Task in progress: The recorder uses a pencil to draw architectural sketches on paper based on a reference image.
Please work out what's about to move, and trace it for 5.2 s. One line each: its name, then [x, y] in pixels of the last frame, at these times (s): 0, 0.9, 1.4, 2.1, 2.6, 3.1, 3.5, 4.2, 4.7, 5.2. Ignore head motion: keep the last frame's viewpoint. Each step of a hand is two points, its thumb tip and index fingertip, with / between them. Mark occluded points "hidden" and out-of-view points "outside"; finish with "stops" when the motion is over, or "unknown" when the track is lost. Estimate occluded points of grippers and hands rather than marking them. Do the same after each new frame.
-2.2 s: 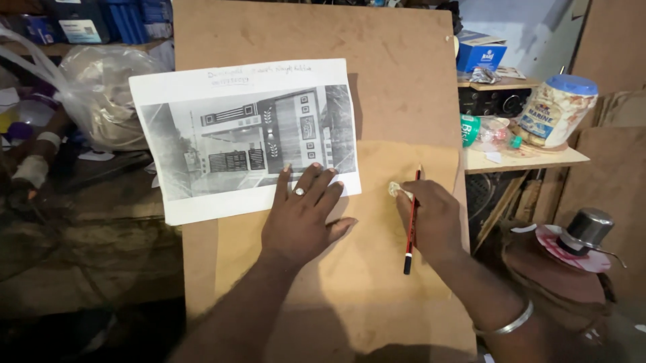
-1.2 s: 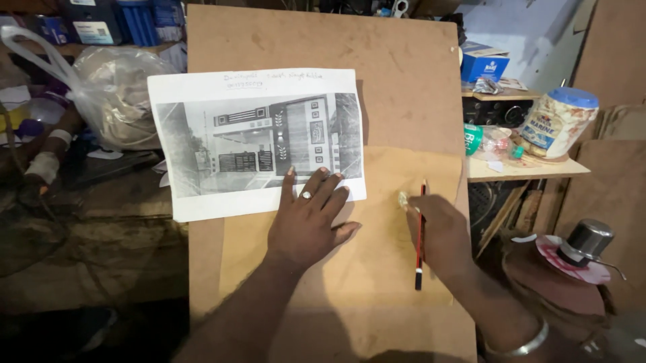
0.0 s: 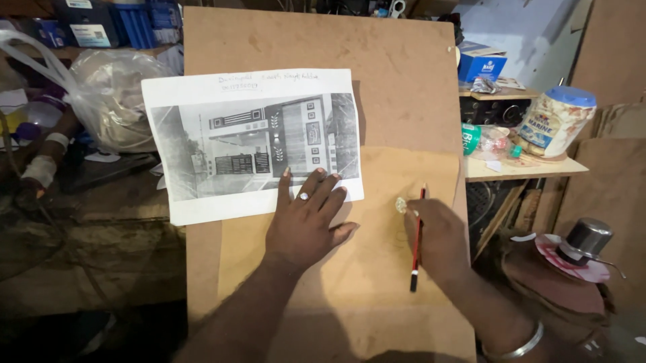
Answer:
red pencil: [419, 239] [419, 253] [382, 262] [436, 251] [435, 244] stops
white eraser: [401, 205] [394, 219] [347, 229] [340, 217] stops
printed building photo sheet: [255, 145] [255, 145] [260, 150] [247, 155] stops
left hand: [354, 227]/[341, 190] [357, 230]/[344, 192] [353, 235]/[349, 196] [339, 218]/[337, 186] stops
right hand: [405, 212]/[409, 204] [403, 228]/[414, 214] [362, 248]/[363, 230] [401, 238]/[394, 223] [399, 233]/[397, 227] stops

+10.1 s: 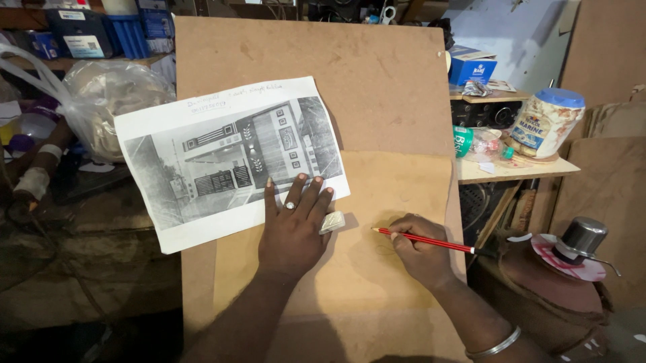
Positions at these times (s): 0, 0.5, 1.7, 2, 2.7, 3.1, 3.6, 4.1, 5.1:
right hand: [395, 233]/[394, 233] [390, 235]/[390, 233] [397, 222]/[397, 217] [405, 223]/[403, 218] [403, 227]/[402, 222] [403, 226]/[403, 222] [403, 226]/[402, 222] [403, 227]/[402, 222] [402, 217]/[402, 212]

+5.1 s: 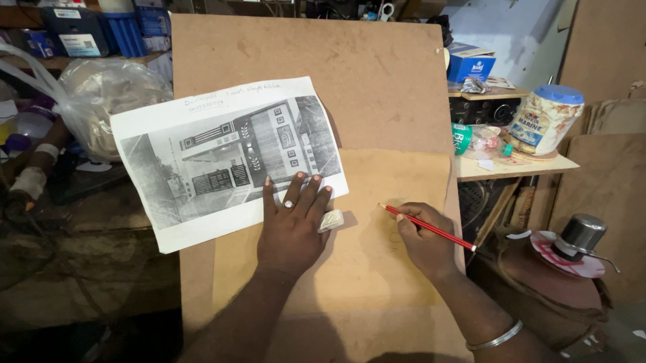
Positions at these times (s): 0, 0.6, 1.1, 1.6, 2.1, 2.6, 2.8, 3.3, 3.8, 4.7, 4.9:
red pencil: [433, 229] [436, 230] [440, 231] [444, 231] [440, 229] [433, 228] [433, 228] [438, 229] [442, 230] [452, 218] [451, 217]
right hand: [401, 215]/[401, 210] [402, 223]/[400, 219] [403, 225]/[400, 223] [406, 224]/[404, 222] [404, 219]/[402, 216] [400, 215]/[400, 211] [401, 214]/[400, 209] [405, 217]/[403, 214] [407, 221]/[405, 218] [417, 210]/[413, 206] [416, 210]/[414, 208]

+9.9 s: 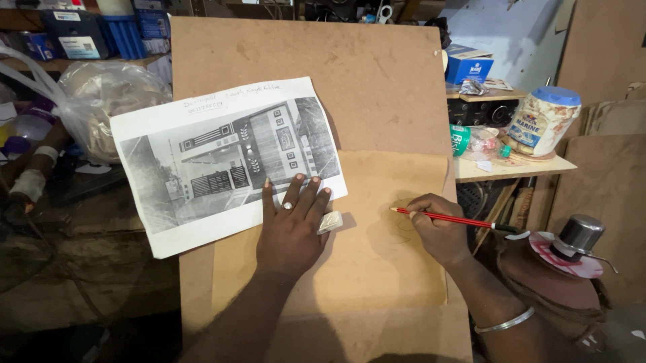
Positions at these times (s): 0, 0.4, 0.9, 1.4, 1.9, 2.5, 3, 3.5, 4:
red pencil: [451, 219] [449, 219] [443, 217] [441, 214] [446, 217] [451, 217] [452, 215] [447, 215] [436, 257]
right hand: [414, 213]/[413, 212] [411, 214]/[410, 213] [408, 208]/[406, 203] [407, 203]/[406, 198] [411, 208]/[405, 205] [414, 212]/[412, 211] [416, 209]/[413, 207] [410, 204]/[411, 201] [403, 243]/[402, 237]

